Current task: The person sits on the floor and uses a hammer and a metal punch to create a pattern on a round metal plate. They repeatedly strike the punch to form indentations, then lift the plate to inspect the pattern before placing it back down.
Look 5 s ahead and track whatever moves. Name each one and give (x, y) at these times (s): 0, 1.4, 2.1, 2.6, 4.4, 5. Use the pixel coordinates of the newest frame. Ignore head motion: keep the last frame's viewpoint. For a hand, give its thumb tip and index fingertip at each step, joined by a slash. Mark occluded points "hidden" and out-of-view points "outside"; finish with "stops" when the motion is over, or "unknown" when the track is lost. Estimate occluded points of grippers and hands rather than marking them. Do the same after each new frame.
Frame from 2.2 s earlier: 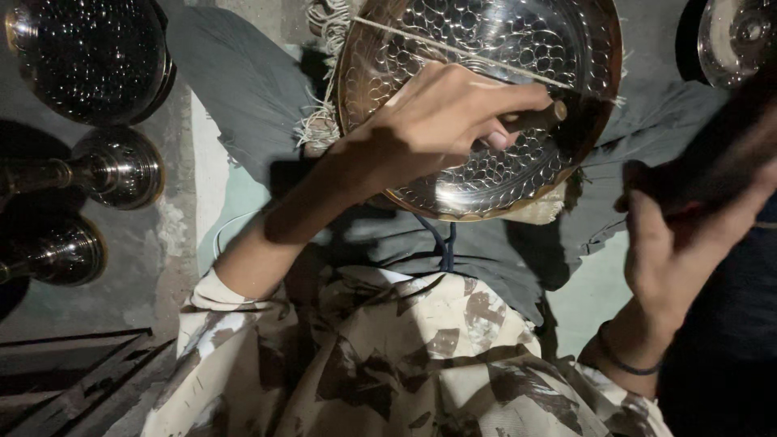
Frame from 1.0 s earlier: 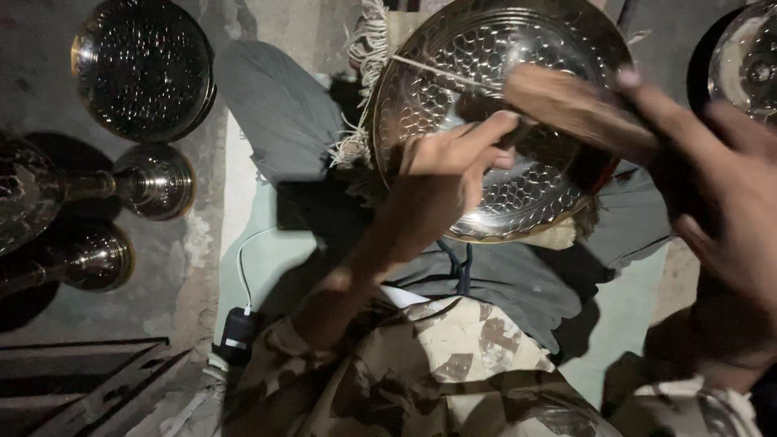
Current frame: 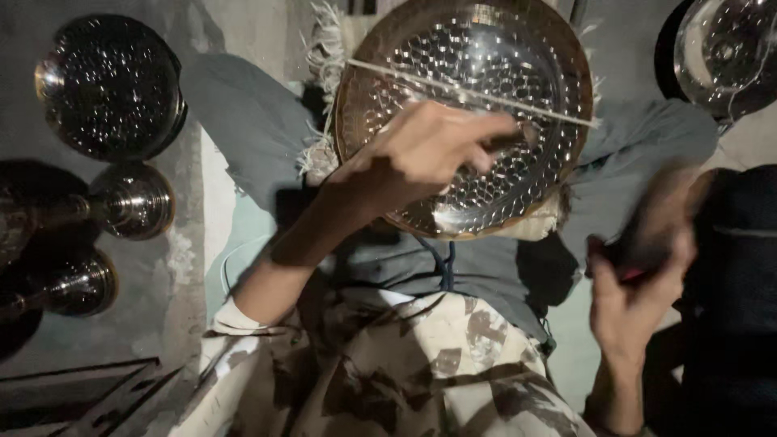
flat wooden mallet stick: (656, 221) (561, 93) outside outside (629, 20) (602, 23)
metal punch with red band: (512, 136) (392, 140) outside hidden hidden hidden
beige holding cord: (471, 93) (471, 93) (518, 55) (453, 95) stops
left hand: (493, 140)/(522, 129) (426, 133)/(421, 114) outside unknown
right hand: (595, 254)/(663, 215) (610, 145)/(621, 61) (649, 30)/outside (613, 42)/(657, 12) (581, 26)/outside outside/(594, 25)

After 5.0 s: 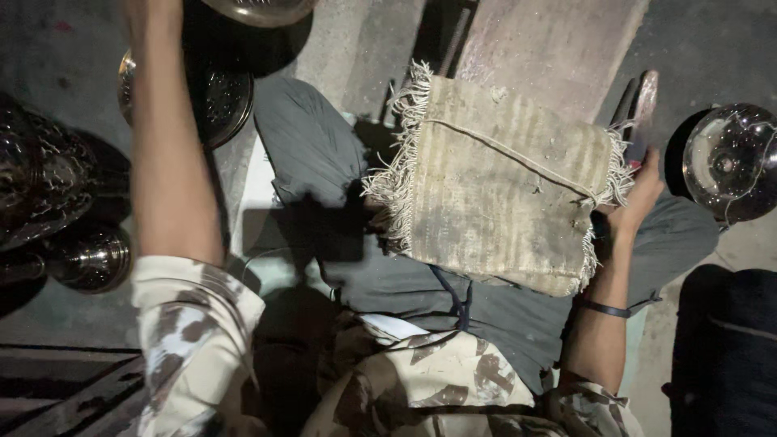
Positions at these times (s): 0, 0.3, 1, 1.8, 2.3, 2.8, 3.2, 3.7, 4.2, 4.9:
round metal plate with floral pattern: (734, 161) (734, 161) (734, 161) (734, 161) (734, 161) (734, 161) (734, 161) (734, 160) outside (670, 84)
flat wooden mallet stick: (642, 124) (637, 124) (616, 179) (609, 213) (609, 213) (609, 213) (609, 213) (609, 213) (609, 213) hidden
metal punch with red band: hidden hidden hidden (204, 159) (219, 116) (255, 104) (256, 108) (272, 117) (267, 131) (466, 154)
right hand: (679, 90)/(634, 123) (648, 103)/(631, 110) (598, 199)/(646, 162) (717, 185)/outside outside outside (675, 378)/(698, 374) (766, 178)/outside outside outside

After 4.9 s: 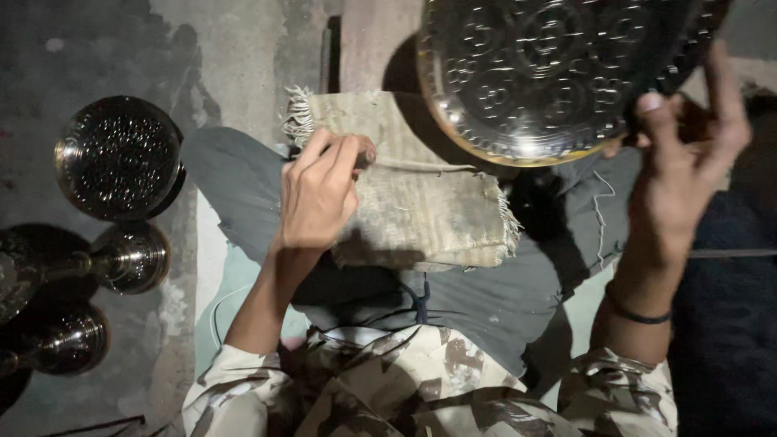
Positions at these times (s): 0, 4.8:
round metal plate with floral pattern: (559, 42) (421, 165)
metal punch with red band: (354, 158) (243, 150)
left hand: (343, 175)/(363, 152) (247, 123)/(242, 120)

